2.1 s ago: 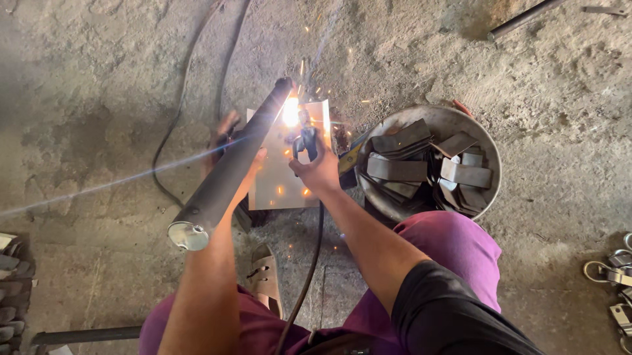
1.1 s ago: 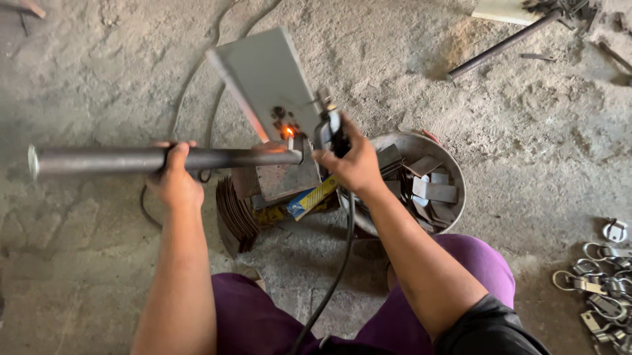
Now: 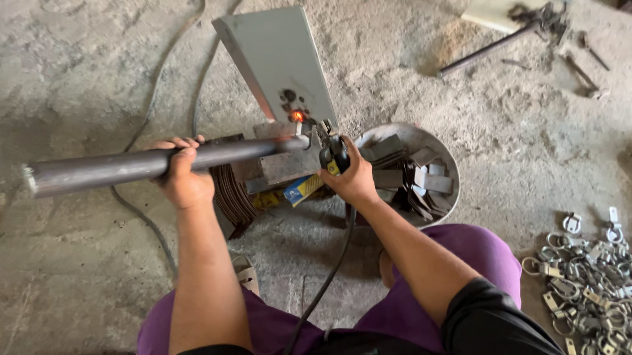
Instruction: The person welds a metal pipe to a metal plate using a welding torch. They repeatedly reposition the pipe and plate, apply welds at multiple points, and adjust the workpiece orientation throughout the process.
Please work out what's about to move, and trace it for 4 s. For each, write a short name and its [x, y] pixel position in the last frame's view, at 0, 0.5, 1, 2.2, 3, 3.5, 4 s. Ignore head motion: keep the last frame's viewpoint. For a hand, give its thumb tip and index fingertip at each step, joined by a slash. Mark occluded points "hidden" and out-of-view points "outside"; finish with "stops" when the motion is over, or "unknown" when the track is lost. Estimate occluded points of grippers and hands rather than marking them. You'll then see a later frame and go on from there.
pipe with grey metal plate: [252, 148] [241, 156] [249, 159] [250, 165] [251, 165] [278, 151] [319, 158]
black welding electrode holder: [333, 151] [334, 159] [337, 151] [337, 153] [336, 153] [360, 127] [385, 128]
left hand: [189, 152]/[171, 149] [179, 177]/[166, 172] [181, 177]/[167, 169] [188, 186]/[180, 176] [190, 188]/[181, 177] [239, 163]/[218, 153] [398, 226]/[406, 215]
right hand: [319, 173]/[343, 136] [318, 171]/[329, 143] [325, 170]/[345, 133] [327, 175]/[340, 137] [325, 175]/[339, 138] [346, 155]/[375, 117] [378, 158]/[392, 117]

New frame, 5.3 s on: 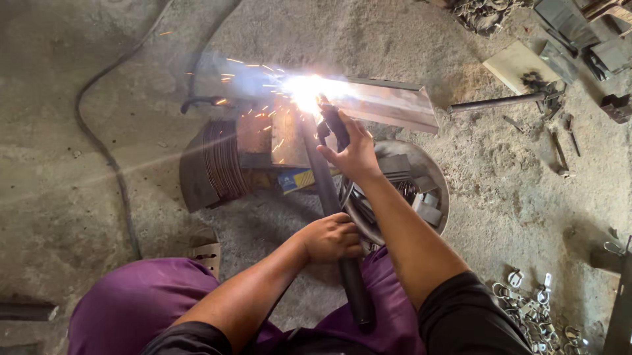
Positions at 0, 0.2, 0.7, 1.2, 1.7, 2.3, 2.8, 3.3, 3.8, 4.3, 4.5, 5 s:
pipe with grey metal plate: [316, 153] [316, 153] [315, 154] [314, 152] [313, 152] [317, 152] [347, 114] [387, 149] [385, 149] [373, 144] stops
black welding electrode holder: [333, 123] [331, 121] [327, 122] [327, 124] [328, 126] [330, 128] [407, 134] [385, 155] [381, 155] stops
left hand: [351, 254]/[359, 253] [354, 254]/[360, 252] [353, 251]/[358, 250] [351, 250]/[354, 249] [348, 250]/[354, 248] [353, 247]/[354, 246] [382, 187]/[398, 160] [357, 163]/[360, 146] [351, 168]/[340, 147] [340, 159]/[324, 140] [340, 158]/[322, 139] [338, 154]/[321, 135]
right hand: [319, 148]/[340, 108] [318, 150]/[340, 110] [317, 150]/[334, 111] [318, 150]/[334, 112] [316, 152]/[336, 112] [318, 151]/[332, 111] [387, 152]/[414, 124] [372, 175]/[398, 142] [366, 174]/[391, 145] stops

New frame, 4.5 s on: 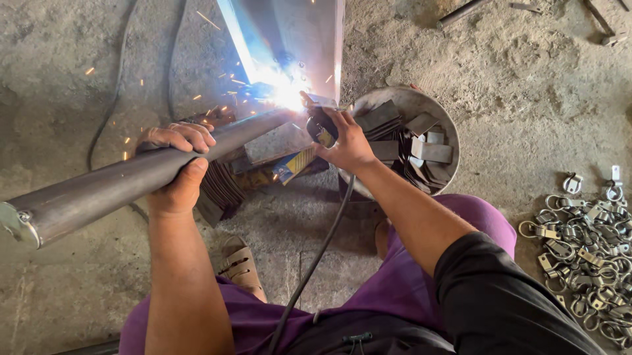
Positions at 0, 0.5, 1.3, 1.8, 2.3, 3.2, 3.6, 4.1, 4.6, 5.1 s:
pipe with grey metal plate: [247, 129] [244, 129] [241, 129] [238, 127] [240, 122] [238, 120] [241, 114] [207, 114] stops
black welding electrode holder: [321, 123] [321, 125] [325, 127] [325, 130] [322, 132] [321, 136] stops
left hand: [205, 162]/[185, 149] [203, 158]/[181, 147] [206, 151]/[181, 139] [208, 144]/[185, 135] [216, 131]/[190, 124] [225, 117]/[200, 114] [229, 110]/[200, 107] [236, 102]/[205, 98] [214, 100]/[201, 97] [239, 103]/[200, 97]
right hand: [315, 146]/[324, 107] [316, 144]/[324, 104] [317, 146]/[327, 110] [315, 149]/[330, 116] [312, 153]/[329, 120] [311, 154]/[329, 123] [313, 156]/[329, 124] [311, 156]/[330, 124] [310, 156]/[330, 130] [309, 156]/[325, 129]

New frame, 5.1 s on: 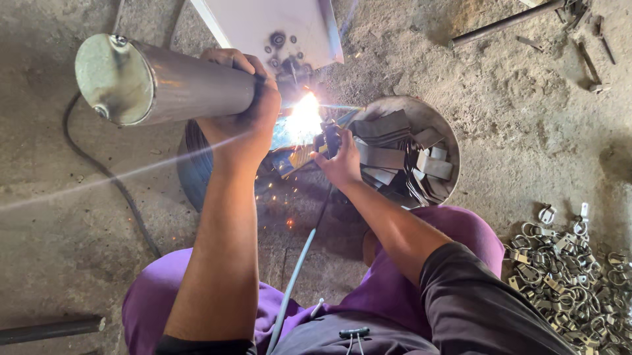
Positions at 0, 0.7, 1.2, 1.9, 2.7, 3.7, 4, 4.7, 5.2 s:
pipe with grey metal plate: [237, 91] [236, 93] [235, 92] [282, 102] [268, 100] [311, 105] [304, 164] [305, 171] [307, 175]
black welding electrode holder: [329, 140] [328, 140] [352, 119] [354, 91] [355, 107] [381, 113] [352, 125] [333, 126] [336, 124]
left hand: [274, 87]/[242, 74] [277, 87]/[243, 72] [269, 83]/[237, 72] [262, 113]/[225, 101] [253, 100]/[228, 93] [315, 169]/[300, 144] [320, 267]/[329, 255] [324, 267]/[333, 252] [326, 265]/[337, 248]
right hand: [314, 154]/[334, 130] [313, 155]/[333, 128] [334, 131]/[354, 116] [341, 96]/[347, 101] [351, 103]/[359, 102] [383, 151]/[397, 104] [349, 162]/[363, 113] [331, 154]/[337, 114] [328, 147]/[341, 117]

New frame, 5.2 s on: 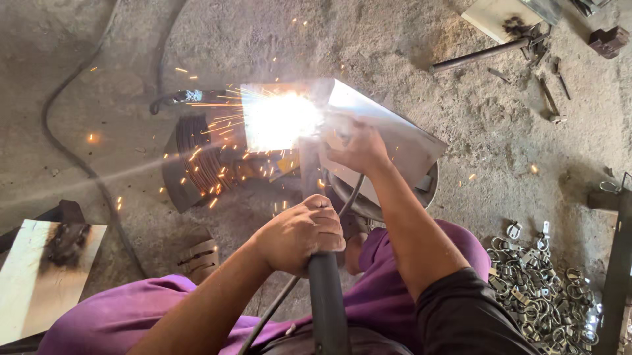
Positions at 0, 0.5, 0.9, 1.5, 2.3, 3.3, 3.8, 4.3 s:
pipe with grey metal plate: [311, 177] [313, 177] [312, 177] [310, 176] [308, 170] [302, 152] stops
left hand: [325, 267]/[338, 251] [327, 265]/[339, 250] [328, 268]/[340, 252] [327, 266]/[340, 249] [332, 259]/[340, 245] [338, 244]/[334, 237] [330, 231]/[326, 224] [329, 231]/[322, 226]

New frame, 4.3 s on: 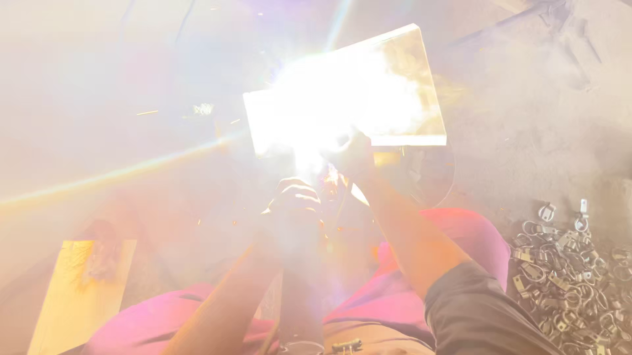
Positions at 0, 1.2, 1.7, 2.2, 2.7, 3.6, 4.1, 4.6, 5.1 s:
pipe with grey metal plate: [306, 158] [295, 142] [311, 69] [519, 66] stops
black welding electrode holder: hidden [375, 88] [559, 164] [511, 150] [431, 121] [328, 166] [346, 161] [378, 170] [435, 165]
pipe with cream metal plate: [84, 281] [84, 281] [85, 285] [87, 289] [88, 293] [42, 316] [84, 316] outside hidden
left hand: [325, 228]/[316, 222] [320, 201]/[312, 193] [366, 111]/[336, 89] [324, 153]/[332, 131] [119, 199]/[111, 195] [115, 277]/[64, 280] [163, 269]/[141, 280] [21, 279]/[19, 287] outside
right hand: [321, 148]/[335, 131] [370, 129]/[392, 81] [570, 177]/[537, 164] [535, 143]/[501, 139] [410, 137]/[420, 128] [317, 189]/[323, 157] [334, 181]/[340, 161] [361, 189]/[368, 174] [424, 167]/[421, 166]

